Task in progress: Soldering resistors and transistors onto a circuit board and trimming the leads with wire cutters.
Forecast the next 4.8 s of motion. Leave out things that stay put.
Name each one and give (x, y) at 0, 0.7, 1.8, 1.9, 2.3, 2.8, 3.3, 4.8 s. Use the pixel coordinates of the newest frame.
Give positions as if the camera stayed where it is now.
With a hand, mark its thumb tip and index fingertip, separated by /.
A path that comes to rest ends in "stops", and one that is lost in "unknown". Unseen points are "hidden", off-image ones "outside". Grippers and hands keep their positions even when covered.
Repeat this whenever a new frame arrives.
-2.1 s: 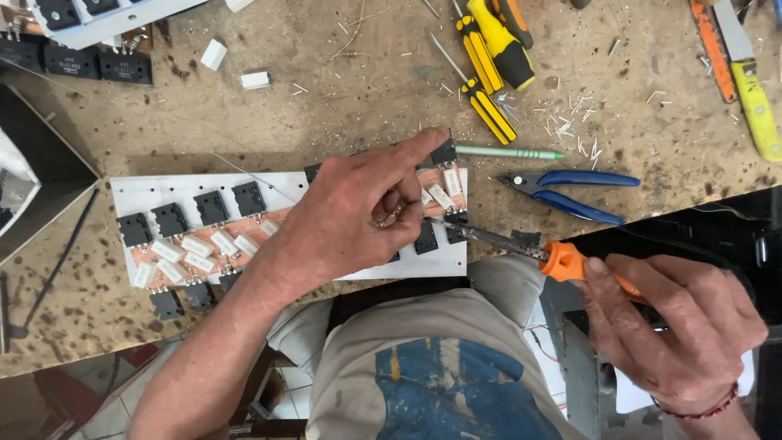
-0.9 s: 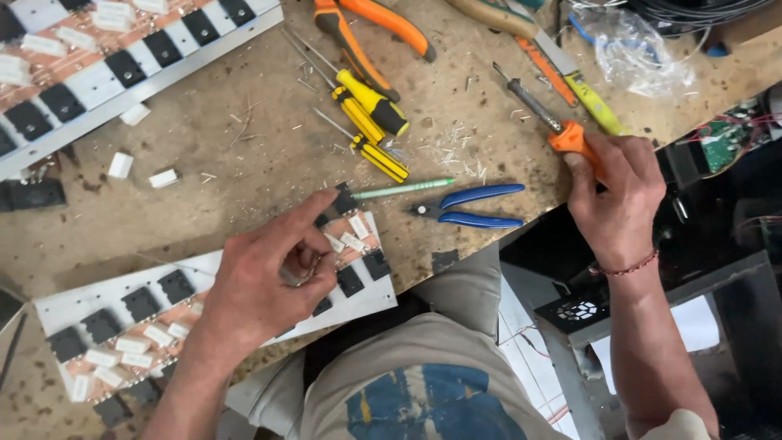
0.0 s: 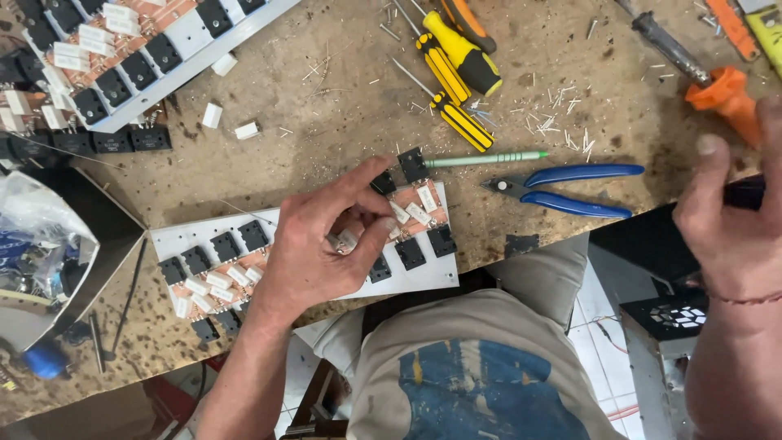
blue-handled wire cutters: (550, 188) (550, 188) (550, 188) (543, 184) (572, 190) (491, 235) (491, 236) (500, 222)
left hand: (388, 218)/(385, 163) (349, 271)/(322, 228) (366, 279)/(344, 238) (355, 269)/(334, 237) (400, 226)/(388, 183) (401, 221)/(401, 179) (384, 219)/(385, 185) (405, 248)/(348, 167)
right hand: (712, 138)/(760, 108) (392, 222)/(380, 226) (464, 214)/(474, 192) (533, 238)/(540, 171) (586, 212)/(590, 194) (524, 210)/(540, 230) (531, 227)/(534, 266) (532, 221)/(533, 227)

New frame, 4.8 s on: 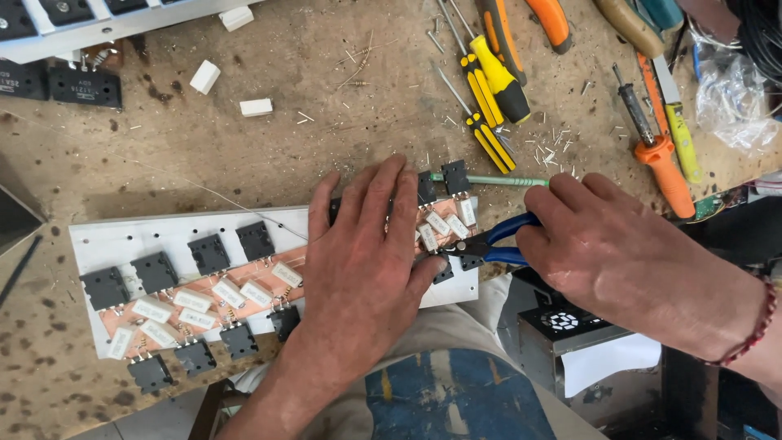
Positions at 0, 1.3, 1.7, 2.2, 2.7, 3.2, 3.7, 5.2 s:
blue-handled wire cutters: (501, 241) (565, 199) (565, 180) (566, 195) stops
left hand: (442, 263)/(410, 173) (447, 253)/(452, 214) (458, 246)/(462, 193) (453, 244)/(452, 194) (435, 245)/(439, 195) (430, 239)/(430, 192) (435, 238)/(432, 186) (435, 238)/(426, 168)
right hand: (555, 242)/(556, 247) (557, 224)/(601, 209) (552, 207)/(594, 185) (513, 230)/(494, 241) (486, 231)/(499, 242) (493, 243)/(472, 240) (488, 245)/(474, 244) (483, 236)/(483, 221)

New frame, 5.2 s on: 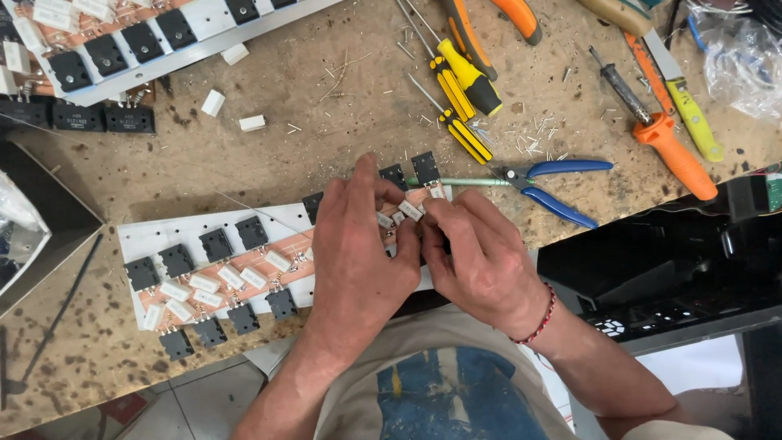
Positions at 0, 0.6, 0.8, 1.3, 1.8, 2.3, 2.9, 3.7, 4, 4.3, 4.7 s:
blue-handled wire cutters: (550, 185) (550, 185) (550, 185) (550, 185) (550, 185) (542, 182) (476, 287) (470, 275) (468, 274) (464, 272) (459, 269)
left hand: (398, 223)/(378, 159) (416, 223)/(384, 153) (417, 224)/(384, 152) (412, 229)/(405, 191) (411, 224)/(408, 194) (421, 230)/(415, 200) (414, 223)/(409, 201) (407, 220)/(405, 201) (408, 220)/(407, 201) (411, 225)/(413, 202) (412, 225)/(414, 198)
right hand: (435, 217)/(426, 202) (513, 209)/(516, 195) (534, 219)/(531, 205) (446, 211)/(441, 222) (445, 222)/(446, 219) (534, 200)/(557, 161) (466, 302)/(478, 299) (459, 290)/(488, 298) (457, 289)/(489, 297) (458, 283)/(486, 296) (464, 283)/(480, 298)

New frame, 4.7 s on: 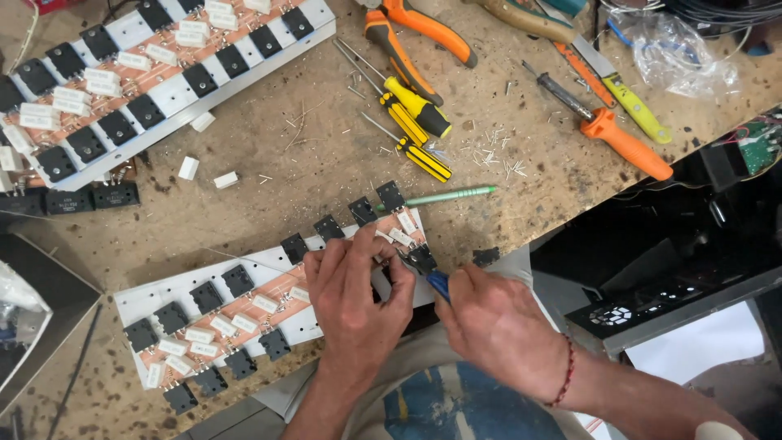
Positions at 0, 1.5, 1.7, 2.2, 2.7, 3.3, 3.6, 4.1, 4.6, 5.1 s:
blue-handled wire cutters: (439, 284) (541, 180) stops
left hand: (381, 250)/(375, 227) (378, 255)/(354, 227) (390, 253)/(350, 217) (388, 252)/(345, 204) (394, 253)/(368, 243) (390, 250)/(378, 233) (398, 249)/(382, 240) (390, 245)/(359, 225) (392, 243)/(358, 229) (391, 240)/(355, 213)
right hand: (445, 296)/(462, 307) (522, 195)/(562, 197) (523, 187)/(564, 194) (524, 186)/(559, 185) (425, 239)/(403, 239) (411, 230)/(403, 223) (412, 232)/(406, 226) (422, 226)/(406, 224) stops

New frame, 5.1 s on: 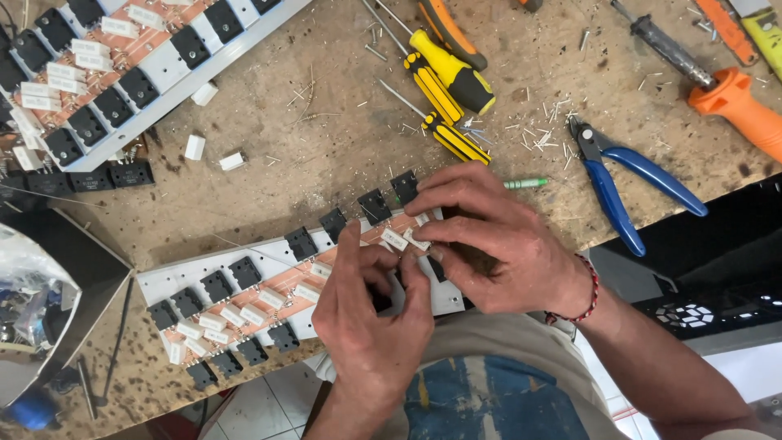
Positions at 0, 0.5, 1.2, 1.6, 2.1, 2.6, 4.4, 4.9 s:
left hand: (404, 248)/(356, 223) (409, 251)/(354, 197) (414, 257)/(361, 200) (416, 257)/(370, 196) (400, 255)/(351, 201) (389, 265)/(355, 200) (286, 284)/(304, 269) (341, 289)/(358, 282)
right hand: (438, 236)/(418, 237) (440, 235)/(419, 236) (493, 259)/(478, 240) (637, 252)/(647, 227) (608, 289)/(588, 266) (444, 281)/(407, 263) (744, 187)/(752, 162) (758, 146)/outside

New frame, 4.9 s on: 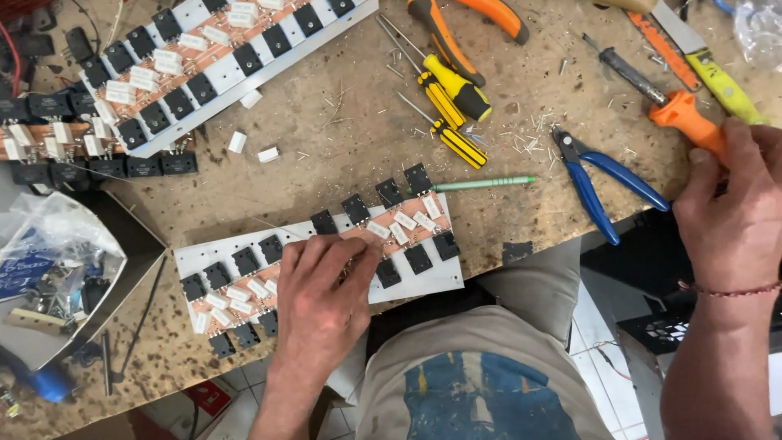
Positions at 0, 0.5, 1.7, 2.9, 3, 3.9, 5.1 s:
orange soldering iron: (674, 111) (737, 161) (542, 285) (525, 308) (522, 305) stops
left hand: (362, 252)/(377, 246) (339, 260)/(346, 246) (390, 266)/(380, 257) (405, 236)/(407, 241) (407, 236)/(405, 241) (403, 234)/(405, 244) (401, 233)/(408, 259)
right hand: (709, 148)/(732, 120) (743, 221)/(740, 181) (575, 332)/(578, 296) (573, 356)/(560, 324) (570, 352)/(558, 318) (562, 353)/(551, 326) (569, 369)/(551, 317)

